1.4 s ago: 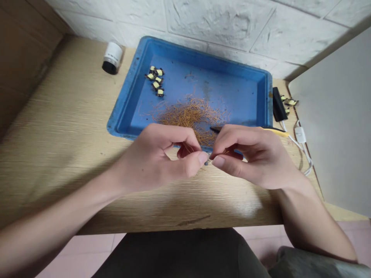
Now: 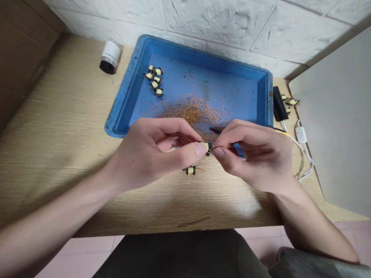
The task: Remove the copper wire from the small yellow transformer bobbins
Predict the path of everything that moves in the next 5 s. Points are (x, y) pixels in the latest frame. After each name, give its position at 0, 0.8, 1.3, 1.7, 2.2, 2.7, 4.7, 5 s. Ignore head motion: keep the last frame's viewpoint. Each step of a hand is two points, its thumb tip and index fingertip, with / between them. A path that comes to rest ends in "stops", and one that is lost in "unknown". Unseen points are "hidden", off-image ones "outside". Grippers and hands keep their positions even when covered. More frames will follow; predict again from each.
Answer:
right hand: (209, 154)/(214, 163) (208, 150)/(213, 160) (207, 154)/(211, 161) (207, 155)/(215, 165) (204, 154)/(210, 157) (206, 153)/(214, 158) (197, 166)/(209, 161) (208, 150)/(212, 160)

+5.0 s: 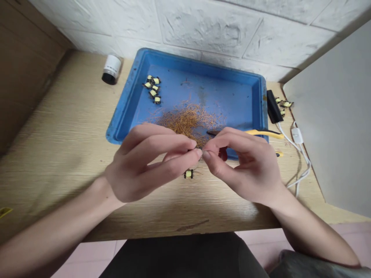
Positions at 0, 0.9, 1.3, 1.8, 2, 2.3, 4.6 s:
small yellow and black transformer bobbin: (197, 151) (196, 152) (198, 154) (205, 161) (205, 162) (204, 161) (206, 164)
left hand: (186, 154)/(196, 159) (189, 142)/(200, 153) (191, 145)/(200, 156) (202, 158)/(208, 158) (203, 159)/(204, 159) (203, 158)/(206, 159) (204, 165)/(210, 170)
right hand: (204, 154)/(207, 164) (209, 152)/(208, 162) (211, 153)/(207, 164) (208, 171)/(209, 175) (207, 170)/(210, 174) stops

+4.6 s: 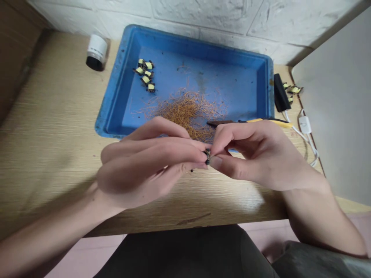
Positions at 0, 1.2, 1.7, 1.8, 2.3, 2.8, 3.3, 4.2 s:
small yellow and black transformer bobbin: (206, 157) (202, 136) (198, 134) (198, 135) (202, 140) (207, 147) (208, 153) (209, 157)
left hand: (204, 158)/(211, 163) (209, 158)/(220, 133) (194, 140)/(202, 129) (191, 139)/(201, 132) (200, 144)/(210, 144) (200, 142)/(201, 154) (201, 146)/(202, 159) (203, 151)/(201, 163)
right hand: (206, 161)/(211, 167) (207, 137)/(214, 145) (198, 141)/(210, 145) (199, 143)/(208, 147) (207, 147)/(215, 155) (211, 151)/(221, 161) (207, 165)/(222, 166) (205, 162)/(219, 165)

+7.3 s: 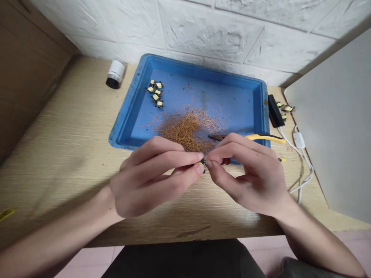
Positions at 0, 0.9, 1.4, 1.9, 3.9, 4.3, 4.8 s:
small yellow and black transformer bobbin: (202, 165) (203, 168) (204, 169) (205, 167) (206, 179) (197, 157) (200, 166)
right hand: (209, 162)/(209, 175) (213, 170)/(208, 178) (219, 164)/(212, 170) (217, 165)/(215, 171) (212, 175)/(216, 182) (217, 153)/(220, 136) (212, 174)/(202, 167)

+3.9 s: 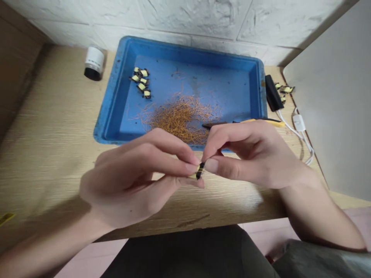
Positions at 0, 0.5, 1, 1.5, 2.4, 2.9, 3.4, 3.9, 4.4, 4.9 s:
small yellow and black transformer bobbin: (198, 170) (187, 147) (190, 156) (189, 156) (182, 144) (186, 150) (191, 138) (192, 140) (190, 146) (189, 146)
right hand: (204, 165)/(208, 172) (207, 141)/(208, 121) (203, 164)/(191, 157) (208, 164)/(194, 155) (207, 157)/(199, 153) (194, 158)/(191, 159) (203, 143)/(203, 149) (200, 147)/(202, 152) (202, 150)/(203, 156) (197, 153)/(199, 160)

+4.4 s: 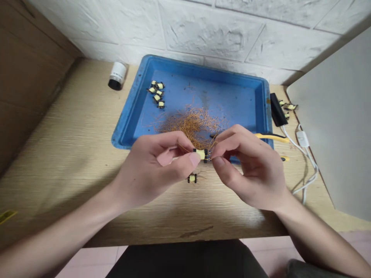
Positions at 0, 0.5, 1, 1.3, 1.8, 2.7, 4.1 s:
small yellow and black transformer bobbin: (201, 155) (200, 155) (203, 160) (204, 159) (206, 158) stops
left hand: (195, 155)/(193, 167) (194, 154)/(190, 167) (197, 159)/(196, 169) (197, 159)/(196, 169) (205, 160)/(205, 164) (207, 157)/(199, 169) (207, 155)/(198, 169)
right hand: (212, 160)/(214, 166) (207, 163)/(210, 169) (206, 165)/(215, 172) (207, 165)/(217, 172) (207, 166)/(216, 169) (204, 172)/(216, 171) (206, 164)/(216, 170)

